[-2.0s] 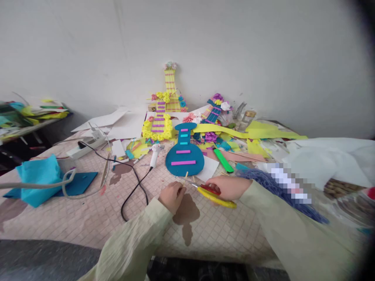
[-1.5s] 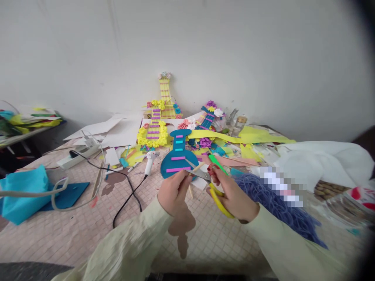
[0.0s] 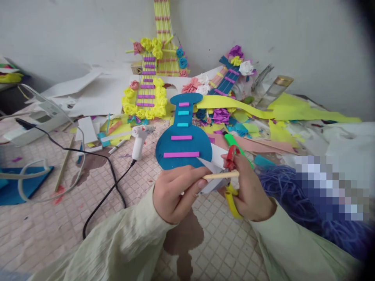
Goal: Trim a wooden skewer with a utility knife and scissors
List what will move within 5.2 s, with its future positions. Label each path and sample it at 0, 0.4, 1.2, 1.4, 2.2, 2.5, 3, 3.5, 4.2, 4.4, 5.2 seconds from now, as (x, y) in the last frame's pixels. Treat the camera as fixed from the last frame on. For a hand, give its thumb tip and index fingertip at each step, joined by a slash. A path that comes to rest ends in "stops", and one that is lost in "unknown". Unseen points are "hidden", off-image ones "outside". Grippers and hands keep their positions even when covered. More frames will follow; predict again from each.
scissors with red and yellow handles: (226, 176) (226, 179) (225, 181) (224, 180) (223, 183) (221, 178) (223, 181) (221, 178) (222, 182) (222, 179) (221, 184)
wooden skewer: (216, 176) (212, 170) (209, 161) (209, 161) (207, 158) (205, 158) (207, 157) (209, 161) (208, 160) (210, 162) (211, 165)
left hand: (203, 182)/(215, 177) (201, 181)/(213, 171) (200, 176)/(206, 177) (198, 174)/(203, 184) (197, 171)/(198, 180) (195, 170)/(202, 175) (196, 171)/(203, 177) (199, 173)/(204, 175) (199, 171)/(203, 180) (201, 171)/(206, 182) (203, 175)/(208, 178)
right hand: (218, 185)/(222, 158) (216, 184)/(221, 160) (220, 187)/(218, 165) (216, 187)/(217, 166) (217, 193)/(220, 181) (216, 188)/(218, 176) (218, 192)/(223, 182) (215, 186)/(216, 171) (215, 194)/(222, 182) (216, 192)/(220, 178) (214, 192)/(215, 176)

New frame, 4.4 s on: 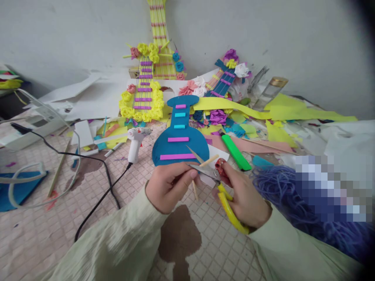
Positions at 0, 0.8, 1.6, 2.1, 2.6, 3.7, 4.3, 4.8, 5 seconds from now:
left hand: (196, 173)/(201, 184) (197, 177)/(203, 179) (199, 175)/(204, 184) (200, 178)/(207, 181) (195, 177)/(199, 193) (198, 179)/(205, 180) (204, 180)/(213, 186) (204, 182)/(210, 184) (201, 181)/(210, 180)

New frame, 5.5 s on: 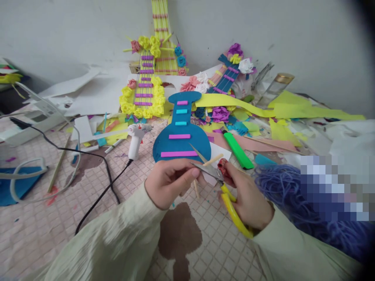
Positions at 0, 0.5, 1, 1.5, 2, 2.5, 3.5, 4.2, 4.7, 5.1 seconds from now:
left hand: (200, 170)/(205, 181) (200, 175)/(204, 182) (199, 172)/(202, 176) (198, 173)/(205, 185) (197, 174)/(206, 178) (199, 176)/(207, 180) (197, 179)/(205, 186) (196, 178)/(204, 182) stops

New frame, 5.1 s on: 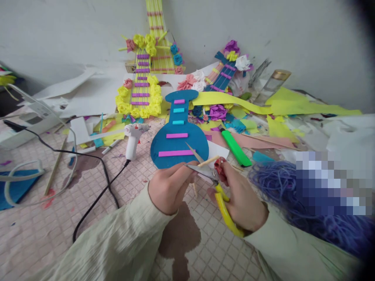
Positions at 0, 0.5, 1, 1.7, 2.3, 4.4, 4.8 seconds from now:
scissors with red and yellow handles: (216, 182) (215, 183) (216, 183) (216, 182) (219, 187) (258, 150) (260, 154)
wooden skewer: (204, 162) (203, 160) (205, 161) (204, 163) (208, 162) (191, 151) (194, 156)
left hand: (194, 174)/(199, 177) (195, 173)/(198, 173) (194, 175)/(201, 177) (194, 174)/(200, 175) (197, 175)/(201, 170) (190, 155)/(196, 166) (189, 163)/(193, 162)
right hand: (212, 192)/(215, 178) (210, 196)/(216, 184) (210, 193)/(213, 179) (214, 192)/(214, 177) (211, 198)/(216, 185) (257, 143)/(260, 139) (250, 139)/(239, 135)

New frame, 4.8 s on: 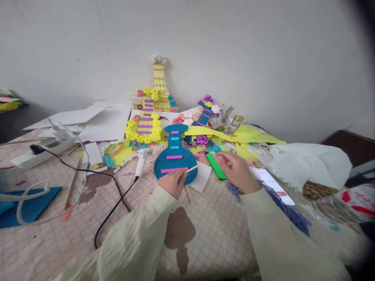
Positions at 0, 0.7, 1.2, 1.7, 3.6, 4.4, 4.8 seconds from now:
wooden skewer: (189, 170) (190, 178) (194, 188) (198, 193) (195, 199) (196, 197) (200, 196)
left hand: (187, 175)/(189, 175) (188, 181)/(187, 183) (190, 190)/(190, 190) (194, 195)/(194, 196) (192, 205)/(192, 204) (192, 204)/(193, 198) (195, 201)/(197, 192)
right hand: (220, 159)/(216, 156) (192, 182)/(192, 183) (199, 188)/(197, 192) (202, 194)/(201, 198) unknown

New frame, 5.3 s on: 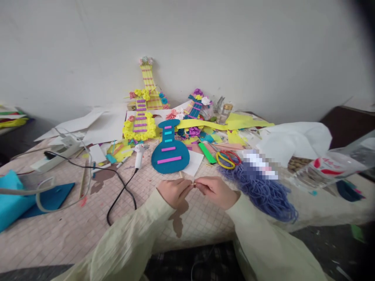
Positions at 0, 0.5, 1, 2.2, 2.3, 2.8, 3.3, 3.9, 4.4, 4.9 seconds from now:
wooden skewer: (193, 183) (197, 178) (191, 175) (180, 156) (177, 155) (169, 151) (169, 151) (178, 158) stops
short wooden skewer piece: hidden (178, 179) (170, 174) (149, 181) stops
green utility knife: (207, 153) (207, 153) (207, 153) (204, 148) (202, 148) (203, 135) (197, 159) (193, 166) stops
left hand: (191, 186)/(190, 187) (180, 178)/(182, 191) (170, 176)/(173, 175) (181, 153)/(180, 164) (177, 152)/(180, 161) (169, 150)/(173, 155) (168, 151)/(172, 154) (177, 161)/(181, 157) (175, 160)/(182, 159) (175, 161)/(181, 162)
right hand: (195, 185)/(195, 192) (196, 179)/(197, 189) (192, 176)/(186, 177) (202, 150)/(204, 146) (200, 149)/(202, 145) (202, 141)/(203, 135) (190, 161)/(195, 163) (187, 169)/(191, 167) (187, 169)/(192, 169) (187, 171)/(193, 170)

